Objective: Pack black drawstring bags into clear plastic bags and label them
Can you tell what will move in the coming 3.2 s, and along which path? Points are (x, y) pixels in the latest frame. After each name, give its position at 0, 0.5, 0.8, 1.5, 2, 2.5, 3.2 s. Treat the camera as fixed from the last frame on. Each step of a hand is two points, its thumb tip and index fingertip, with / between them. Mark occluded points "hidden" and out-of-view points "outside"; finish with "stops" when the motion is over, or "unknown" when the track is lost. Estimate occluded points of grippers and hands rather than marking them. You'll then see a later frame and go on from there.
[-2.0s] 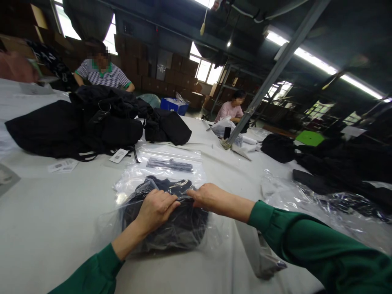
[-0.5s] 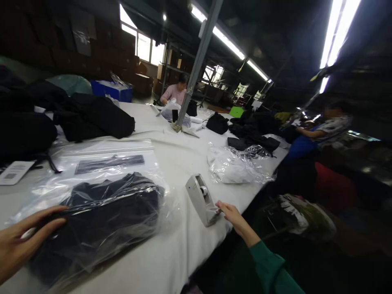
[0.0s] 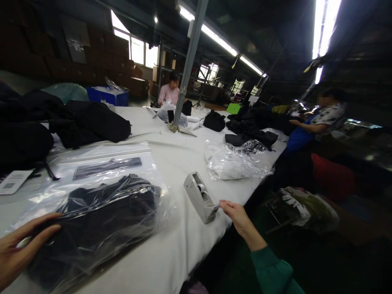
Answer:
black bag packed in clear plastic: hidden (98, 228) (99, 222) (85, 226) (85, 224) (87, 218) (86, 219)
piece of clear tape: (215, 207) (219, 218) (172, 201) (61, 211) (66, 211) hidden hidden
right hand: (218, 204)/(217, 207) (219, 223)/(221, 233) (178, 208)/(178, 208) (66, 215)/(78, 208) (75, 211)/(78, 209) (74, 187)/(90, 189) (80, 211)/(79, 195)

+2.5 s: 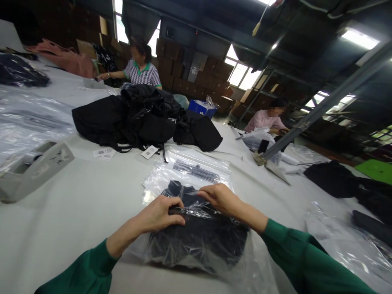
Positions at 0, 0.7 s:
left hand: (183, 220)/(182, 212) (131, 224)/(128, 210)
right hand: (197, 196)/(201, 202) (196, 222)/(195, 203)

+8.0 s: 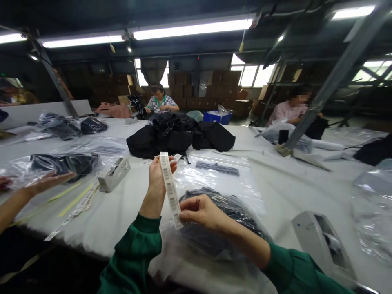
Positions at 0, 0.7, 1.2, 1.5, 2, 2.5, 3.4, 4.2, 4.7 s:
barcode label strip with yellow backing: (171, 190) (215, 189) (217, 184) (233, 184) (252, 187) (262, 217) (252, 222) (237, 227) (252, 231)
small white barcode sticker: hidden hidden hidden hidden hidden (283, 195) (264, 195) (266, 206) (311, 202)
left hand: (167, 156)/(165, 154) (205, 149)/(202, 149) (209, 149)/(206, 148) (216, 155)/(215, 152) (232, 189)/(231, 180) unknown
right hand: (177, 217)/(173, 211) (241, 214)/(227, 207) (240, 203)/(232, 189) (259, 201)/(253, 195) (286, 187)/(286, 183) (284, 192)/(277, 185) (268, 197)/(265, 193) (271, 206)/(267, 215) (314, 195)/(305, 207)

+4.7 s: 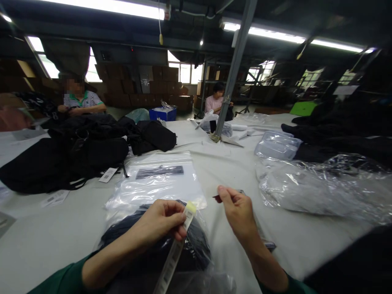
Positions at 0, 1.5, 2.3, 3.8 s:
barcode label strip with yellow backing: (175, 252) (203, 221) stops
small white barcode sticker: (217, 197) (170, 220) (162, 197) (149, 209)
left hand: (192, 212)/(189, 217) (173, 194)/(174, 224) (128, 218)/(140, 206) (132, 254)/(150, 225)
right hand: (219, 187)/(216, 200) (173, 216)/(179, 222) (164, 195)/(168, 204) (162, 206)/(155, 202)

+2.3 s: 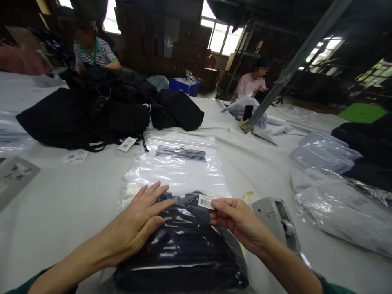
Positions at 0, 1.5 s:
black bag packed in clear plastic: (181, 245) (179, 230)
small white barcode sticker: (206, 202) (182, 205)
left hand: (162, 217)/(174, 202) (162, 255)/(181, 224)
right hand: (211, 200)/(210, 209) (199, 207)/(189, 198)

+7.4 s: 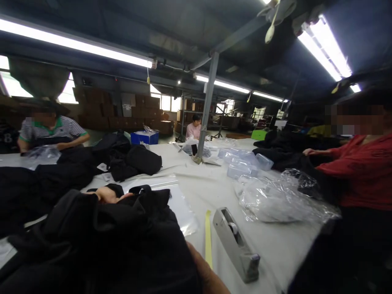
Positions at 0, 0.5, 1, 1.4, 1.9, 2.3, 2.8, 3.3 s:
black drawstring bag: (104, 249) outside outside outside outside outside outside outside
right hand: (179, 237)/(167, 234) (194, 291)/(196, 289) (176, 249)/(174, 239) (161, 250)/(157, 252) outside (146, 261)/(139, 248) (156, 240)/(133, 247) (151, 208)/(143, 210)

